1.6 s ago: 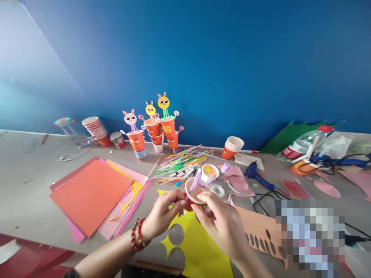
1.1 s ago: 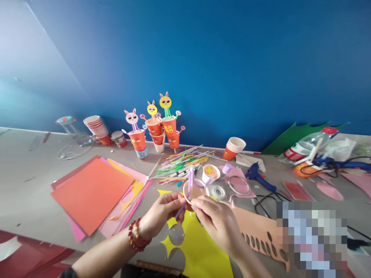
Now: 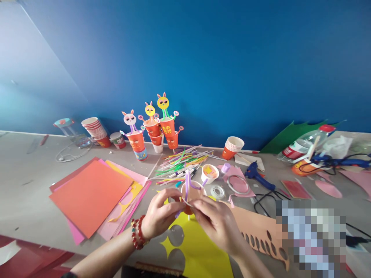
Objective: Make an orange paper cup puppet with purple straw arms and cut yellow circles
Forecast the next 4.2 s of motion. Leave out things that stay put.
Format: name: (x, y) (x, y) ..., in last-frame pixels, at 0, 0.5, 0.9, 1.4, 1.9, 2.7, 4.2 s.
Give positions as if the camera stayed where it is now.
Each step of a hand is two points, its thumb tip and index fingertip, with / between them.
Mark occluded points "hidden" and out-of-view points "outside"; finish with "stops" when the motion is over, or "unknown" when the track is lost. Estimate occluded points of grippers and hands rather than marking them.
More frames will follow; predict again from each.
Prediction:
orange paper cup with purple straw arms: (191, 198) (192, 201) (191, 202) (191, 200) (191, 200) (193, 198) (196, 209)
right hand: (197, 208)/(187, 208) (193, 209)/(189, 209) (192, 211)/(189, 211) (194, 213)/(186, 212) (194, 212)/(185, 207) (194, 209)/(186, 202) (256, 177)/(256, 172)

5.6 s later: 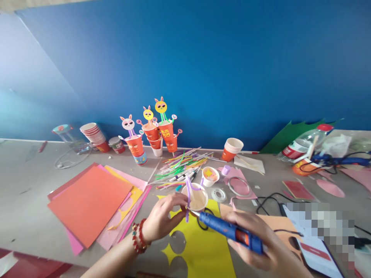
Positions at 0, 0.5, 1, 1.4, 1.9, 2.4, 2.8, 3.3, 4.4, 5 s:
blue hot glue gun: (230, 229) (228, 235) (226, 234) (225, 234) (226, 234) (228, 235) (229, 234) (267, 201) (255, 177) (255, 177)
left hand: (185, 212)/(189, 206) (187, 215)/(189, 204) (186, 216)/(189, 204) (186, 216)/(189, 204) (186, 215)/(188, 203) (186, 216)/(189, 205) (186, 217)/(189, 206) (182, 211)/(182, 198) (185, 214)/(186, 203) (184, 216)/(187, 210)
right hand: (234, 233)/(226, 226) (237, 238)/(228, 235) (237, 239)/(232, 239) (238, 239)/(232, 239) (236, 239)/(232, 239) (238, 239)/(234, 242) (237, 237)/(231, 240) (258, 204)/(248, 199) (222, 211)/(216, 204) (200, 217)/(194, 215)

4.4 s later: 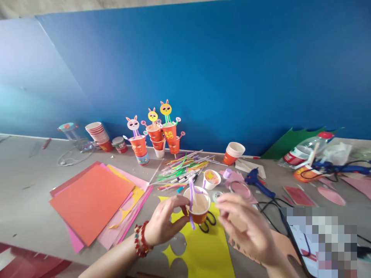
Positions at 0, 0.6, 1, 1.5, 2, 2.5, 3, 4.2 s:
left hand: (188, 215)/(190, 203) (186, 216)/(190, 210) (184, 211)/(188, 206) (183, 205)/(185, 202) (184, 203)/(183, 201) (180, 199)/(179, 197) stops
right hand: (225, 213)/(219, 205) (203, 218)/(197, 216) (198, 213)/(191, 209) (195, 209)/(189, 205) (203, 210)/(199, 200) (193, 206)/(193, 187) (191, 211)/(194, 187) (195, 212)/(195, 186)

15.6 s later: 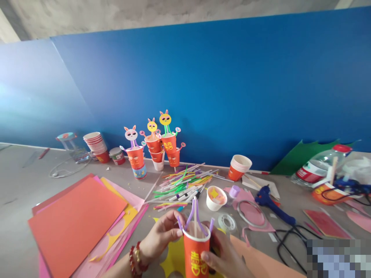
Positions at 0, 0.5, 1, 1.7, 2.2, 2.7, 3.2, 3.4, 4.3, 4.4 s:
orange paper cup with purple straw arms: (197, 251) (197, 252) (197, 255) (196, 253) (196, 254) (196, 257) stops
left hand: (184, 233)/(182, 227) (183, 233)/(182, 230) (183, 233)/(182, 230) (183, 233)/(184, 227) (182, 233)/(184, 226) (182, 237)/(183, 233) (183, 238)/(183, 236) (183, 238)/(183, 235) (182, 238)/(183, 232) (182, 238)/(184, 231)
right hand: (203, 254)/(193, 229) (204, 253)/(193, 229) (203, 253)/(194, 231) (202, 254)/(193, 228) (203, 252)/(192, 229) (204, 256)/(193, 237) (204, 257)/(195, 242) (204, 257)/(195, 242) (202, 258)/(196, 242) (203, 258)/(193, 237)

